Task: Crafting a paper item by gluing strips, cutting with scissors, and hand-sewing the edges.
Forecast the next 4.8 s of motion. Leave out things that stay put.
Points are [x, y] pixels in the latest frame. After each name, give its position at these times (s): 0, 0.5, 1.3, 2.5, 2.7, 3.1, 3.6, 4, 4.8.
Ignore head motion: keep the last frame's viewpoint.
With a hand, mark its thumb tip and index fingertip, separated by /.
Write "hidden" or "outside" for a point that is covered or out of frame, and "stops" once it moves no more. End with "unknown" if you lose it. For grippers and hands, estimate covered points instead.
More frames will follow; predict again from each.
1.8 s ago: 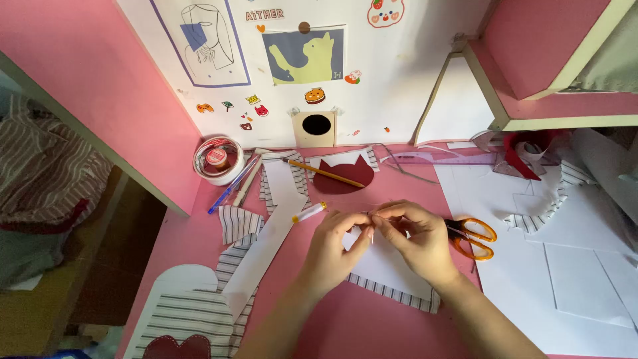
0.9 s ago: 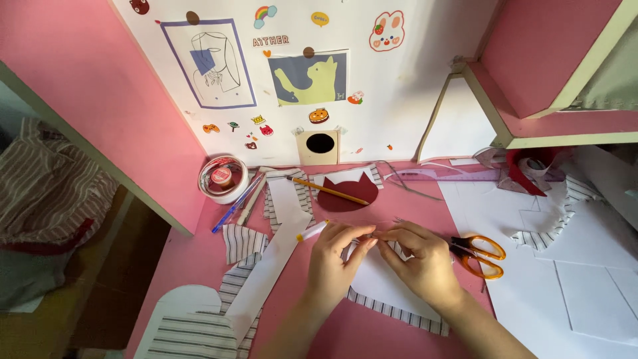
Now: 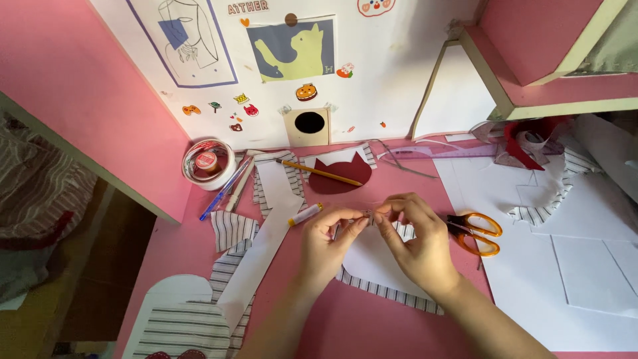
sewing needle: [373, 215] [370, 214] [371, 216] [367, 214] [369, 213] [364, 221] [381, 238] [404, 242] [423, 223]
length of white thread: [369, 213] [368, 213] [368, 214] [365, 213] [365, 211] [362, 222] [339, 218] [342, 217] [355, 216]
left hand: [369, 219]/[365, 218] [376, 220]/[374, 222] [374, 221]/[375, 222] [372, 220]/[372, 224] [367, 216]/[362, 207] [359, 217]/[358, 221] [292, 198]/[298, 200] [291, 196]/[293, 198] [318, 211]/[310, 203]
right hand: [377, 214]/[380, 214] [372, 216]/[377, 216] [374, 215]/[378, 219] [370, 215]/[371, 216] [373, 212]/[373, 215] [362, 223]/[364, 223] [385, 243]/[386, 243] [411, 246]/[408, 245] [425, 222]/[421, 218]

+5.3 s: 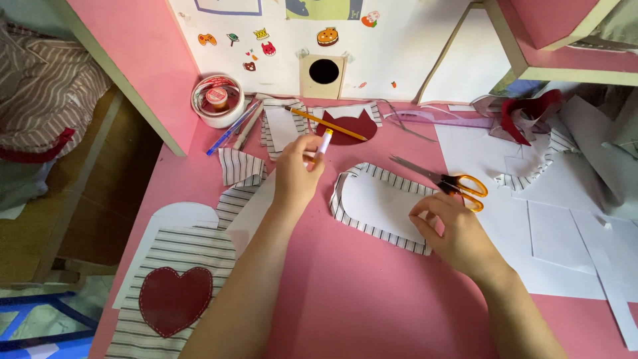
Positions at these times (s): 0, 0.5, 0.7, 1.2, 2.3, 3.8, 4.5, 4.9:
white thread spool with yellow ends: [323, 146] [368, 154] [387, 167] [397, 164] [484, 142] [495, 145] [399, 167] [438, 149]
length of white thread: [349, 174] [357, 173] [361, 173] [370, 172] [379, 154] [371, 143] [367, 176] [385, 154]
left hand: [321, 157]/[321, 140] [360, 165]/[356, 144] [371, 181]/[371, 161] [373, 176]/[372, 170] [314, 158]/[308, 137] [271, 132]/[265, 120] [386, 181]/[381, 167] [361, 157]/[357, 158]
right hand: [416, 224]/[413, 217] [389, 161]/[408, 128] [390, 171]/[394, 156] [408, 161]/[403, 160] [506, 140]/[500, 143] [524, 142]/[511, 144] [415, 170]/[415, 164] [462, 147]/[456, 148]

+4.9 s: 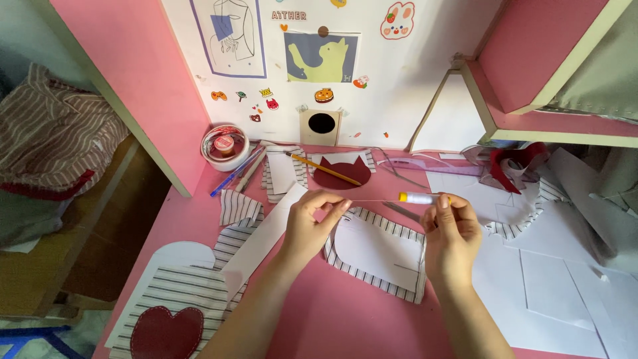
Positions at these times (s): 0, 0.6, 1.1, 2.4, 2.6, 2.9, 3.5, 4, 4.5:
white thread spool with yellow ends: [424, 198] [387, 213] [320, 172] [302, 167] [305, 170] [308, 169] [323, 176] [322, 178] [317, 176]
orange-handled scissors: [417, 218] [417, 218] [417, 218] [425, 207] [395, 209] [352, 233] [353, 229] [349, 229] [377, 222]
length of white thread: [374, 201] [350, 212] hidden hidden hidden [329, 187] [338, 188] [334, 197] hidden
left hand: [351, 204]/[347, 205] [364, 218]/[360, 188] [319, 186]/[317, 174] [300, 177]/[312, 179] [303, 177]/[312, 172] [306, 180]/[316, 175] [324, 190]/[328, 181] [323, 187]/[331, 183] [315, 185]/[328, 178]
right hand: [445, 198]/[440, 198] [397, 215]/[406, 211] [454, 223]/[455, 220] [429, 223]/[436, 224] [396, 227]/[395, 227] [370, 238]/[358, 277] [365, 237]/[358, 276] [362, 237]/[361, 269] [405, 225]/[378, 270]

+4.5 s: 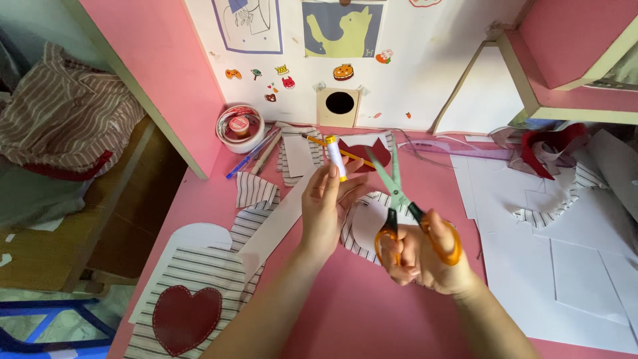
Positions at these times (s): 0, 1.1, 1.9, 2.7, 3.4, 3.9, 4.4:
white thread spool with yellow ends: [336, 159] [389, 207] [464, 146] stops
orange-handled scissors: [405, 208] [454, 200] stops
length of white thread: hidden hidden [332, 191] [373, 211] [387, 188] [404, 213] [402, 207]
left hand: [335, 168]/[348, 160] [387, 208]/[392, 215] [318, 162]/[329, 166] [355, 179]/[364, 183] [304, 174]/[307, 169] [315, 175]/[318, 171] [363, 203]/[356, 206]
right hand: [432, 212]/[400, 258] [388, 195]/[387, 180] [432, 195]/[434, 191] [379, 219]/[381, 212] [507, 170]/[502, 171] [595, 194]/[584, 197] [586, 179]/[568, 192]

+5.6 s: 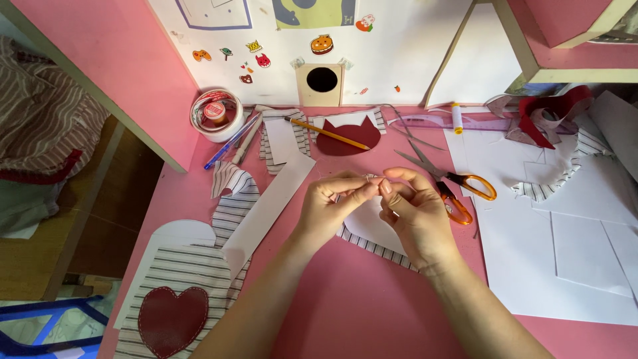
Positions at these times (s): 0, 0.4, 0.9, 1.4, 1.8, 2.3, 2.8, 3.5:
length of white thread: [381, 181] [377, 185] [377, 191] [382, 192] [373, 190] [378, 191] [372, 191] [392, 192]
left hand: [378, 188]/[382, 180] [376, 190]/[376, 185] [378, 191]/[379, 193] [379, 197]/[381, 199] [374, 193]/[371, 198] [377, 195]/[376, 197] [378, 196]/[374, 201] [391, 201]/[382, 226]
right hand: [382, 184]/[386, 174] [375, 190]/[377, 183] [373, 190]/[376, 186] [386, 179]/[378, 188] [368, 191]/[371, 184] [376, 185]/[373, 191] [367, 191]/[369, 183] [394, 172]/[391, 174]

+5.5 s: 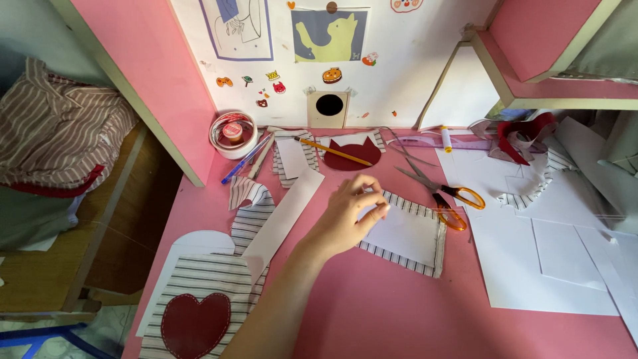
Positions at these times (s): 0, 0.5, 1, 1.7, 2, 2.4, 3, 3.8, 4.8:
length of white thread: [391, 207] [440, 190] [420, 195] [391, 204] [392, 208] [383, 208] [382, 206] stops
left hand: [386, 209]/[377, 215] [347, 187]/[344, 192] [318, 176]/[319, 172] [389, 210]/[393, 209] [383, 204]/[384, 205] [379, 208]/[377, 206] [378, 202]/[378, 204] stops

